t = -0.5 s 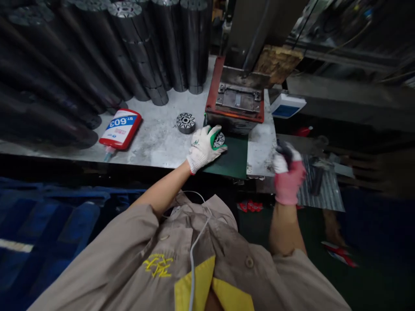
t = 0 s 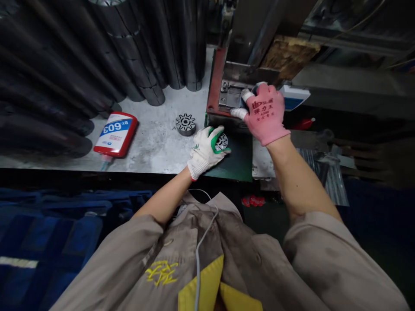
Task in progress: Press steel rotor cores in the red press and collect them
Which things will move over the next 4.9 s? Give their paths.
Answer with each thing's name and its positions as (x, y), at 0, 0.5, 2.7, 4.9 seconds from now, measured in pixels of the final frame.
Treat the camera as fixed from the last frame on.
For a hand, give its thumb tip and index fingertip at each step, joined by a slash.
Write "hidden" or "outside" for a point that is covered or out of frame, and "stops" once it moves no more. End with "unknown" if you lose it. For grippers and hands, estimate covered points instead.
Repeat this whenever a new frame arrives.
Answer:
right hand: (229, 103)/(241, 101) (224, 149)/(218, 151) (235, 106)/(248, 102) (230, 141)/(229, 142)

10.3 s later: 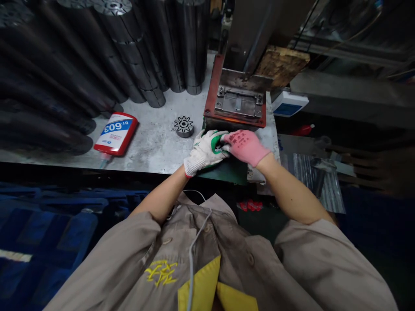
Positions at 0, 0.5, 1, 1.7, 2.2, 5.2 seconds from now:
round slotted steel rotor core: (220, 145) (221, 144) (222, 146) (223, 149) (222, 148) (68, 226)
left hand: (228, 151)/(229, 135) (230, 147)/(226, 135) (225, 157)/(229, 136) (226, 155)/(227, 135) (212, 137)/(213, 126) (85, 218)/(55, 215)
right hand: (226, 141)/(224, 140) (231, 122)/(232, 121) (223, 148)/(221, 150) (235, 159)/(233, 155) (214, 161)/(221, 134) (242, 155)/(242, 143)

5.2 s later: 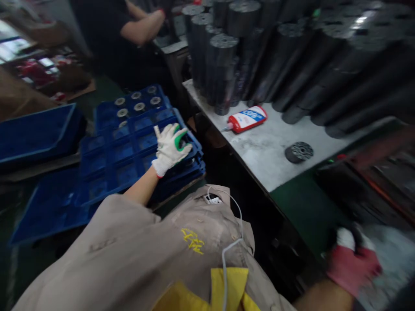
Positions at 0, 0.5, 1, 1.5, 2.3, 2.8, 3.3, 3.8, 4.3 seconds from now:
round slotted steel rotor core: (299, 153) (302, 152) (318, 184) (314, 188) (316, 190) (319, 190) (314, 189) (319, 190) (317, 191)
left hand: (193, 146)/(186, 132) (307, 165)/(316, 141) (315, 197)/(339, 177) (323, 205)/(330, 180) (325, 201)/(326, 179) (327, 207)/(331, 181) (328, 204)/(330, 180) (329, 210)/(329, 180) (325, 208)/(328, 181)
right hand: (348, 227)/(353, 217) (344, 227)/(336, 220) (345, 227)/(339, 218) (383, 186)/(412, 186) (324, 194)/(316, 191) (387, 179)/(413, 184) (326, 189)/(318, 189) (388, 180)/(402, 189) (363, 185)/(366, 183)

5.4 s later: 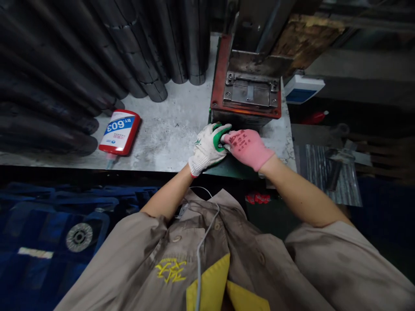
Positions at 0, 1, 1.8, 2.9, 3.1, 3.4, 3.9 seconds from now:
right hand: (229, 144)/(225, 146) (240, 106)/(249, 99) (233, 117)/(240, 112) (243, 106)/(252, 93) (233, 134)/(234, 127) (238, 139)/(230, 137) (236, 116)/(239, 109)

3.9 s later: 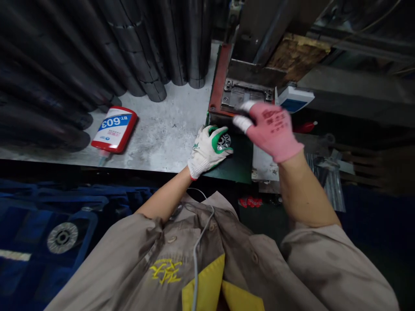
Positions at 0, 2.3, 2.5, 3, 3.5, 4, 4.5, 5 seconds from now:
right hand: (232, 120)/(235, 114) (227, 140)/(223, 141) (225, 145)/(223, 148) (237, 109)/(244, 107) (234, 122)/(235, 118) (232, 135)/(228, 133) (231, 118)/(237, 111) (228, 139)/(227, 140)

